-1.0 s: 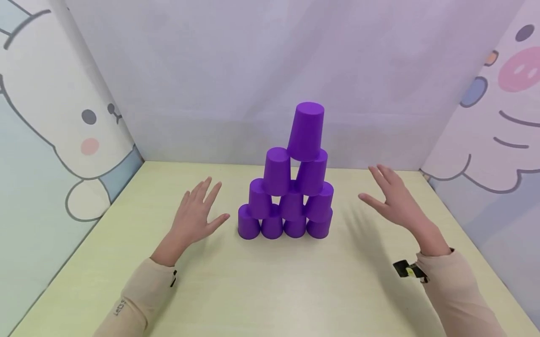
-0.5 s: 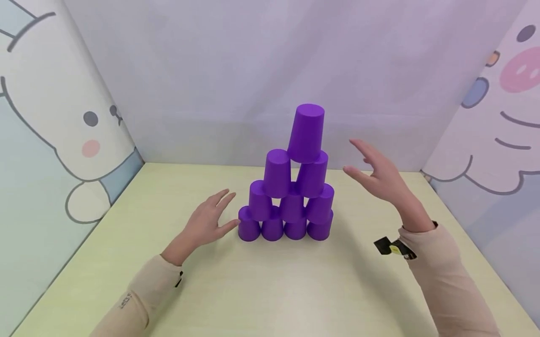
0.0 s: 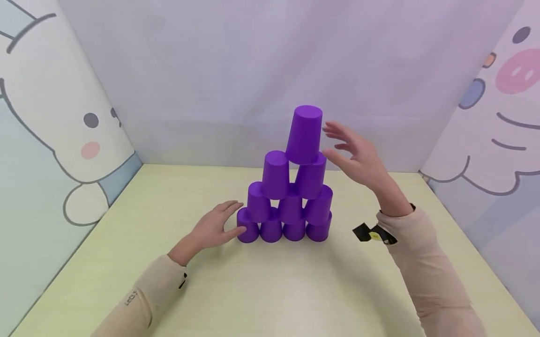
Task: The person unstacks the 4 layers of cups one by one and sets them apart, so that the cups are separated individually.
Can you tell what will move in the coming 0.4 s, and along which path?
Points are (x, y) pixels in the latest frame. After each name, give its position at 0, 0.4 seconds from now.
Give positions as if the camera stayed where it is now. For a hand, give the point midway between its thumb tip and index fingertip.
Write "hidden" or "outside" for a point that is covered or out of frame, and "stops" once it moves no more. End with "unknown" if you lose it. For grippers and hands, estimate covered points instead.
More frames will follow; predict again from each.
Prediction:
right hand: (326, 135) (308, 133)

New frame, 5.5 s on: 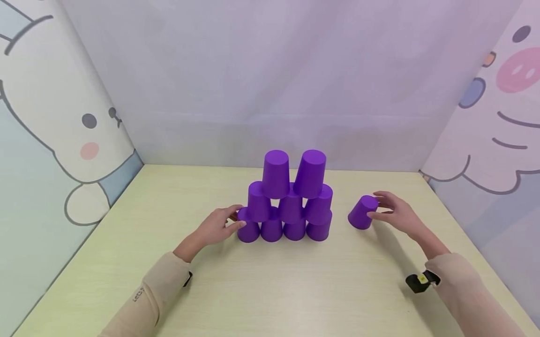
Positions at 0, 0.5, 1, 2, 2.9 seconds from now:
right hand: (375, 204) (381, 195) (376, 188) (342, 163) (315, 158)

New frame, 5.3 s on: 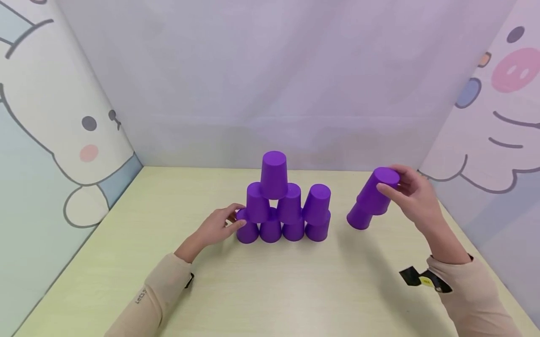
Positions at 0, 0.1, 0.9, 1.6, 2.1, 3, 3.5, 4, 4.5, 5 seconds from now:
purple plastic cup: (378, 191) (382, 192) (397, 195) (397, 203) (389, 210) (386, 219) stops
right hand: (385, 179) (389, 180) (408, 183) (407, 193) (400, 200) (395, 210) (402, 201) (398, 196) (385, 193) (368, 190)

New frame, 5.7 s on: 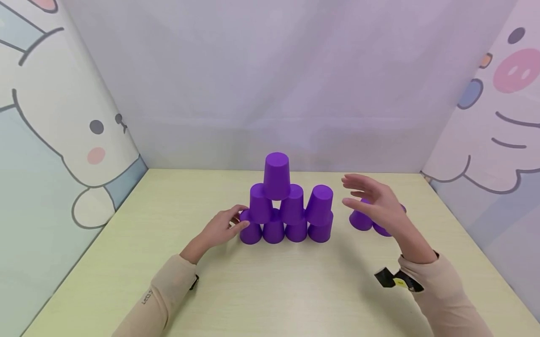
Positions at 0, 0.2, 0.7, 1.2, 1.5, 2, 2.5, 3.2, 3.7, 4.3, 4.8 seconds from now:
purple plastic cup: (277, 176) (277, 176) (277, 176) (277, 176) (277, 176) (277, 176) (277, 176) (278, 176) (282, 178) (294, 179) hidden
right hand: (347, 189) (341, 188) (329, 182) (316, 175) (306, 171) (293, 165) (281, 164) (276, 167) (282, 168) (296, 169) unknown

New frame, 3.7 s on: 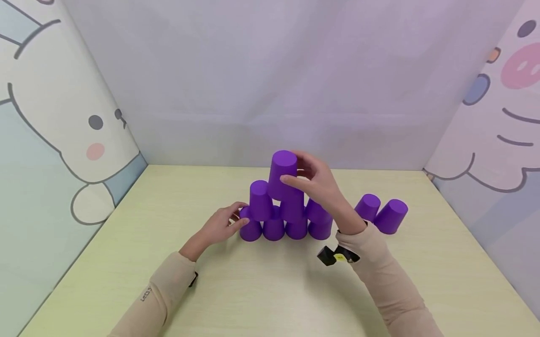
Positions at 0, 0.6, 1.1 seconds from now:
purple plastic cup: (283, 175) (295, 176) hidden
right hand: (283, 166) (297, 167) unknown

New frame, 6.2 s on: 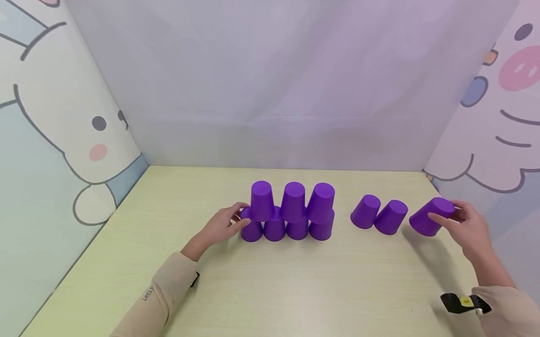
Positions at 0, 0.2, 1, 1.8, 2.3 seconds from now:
purple plastic cup: (431, 216) (427, 219) (418, 223) stops
right hand: (442, 211) (440, 213) (429, 218) (442, 208) (439, 203)

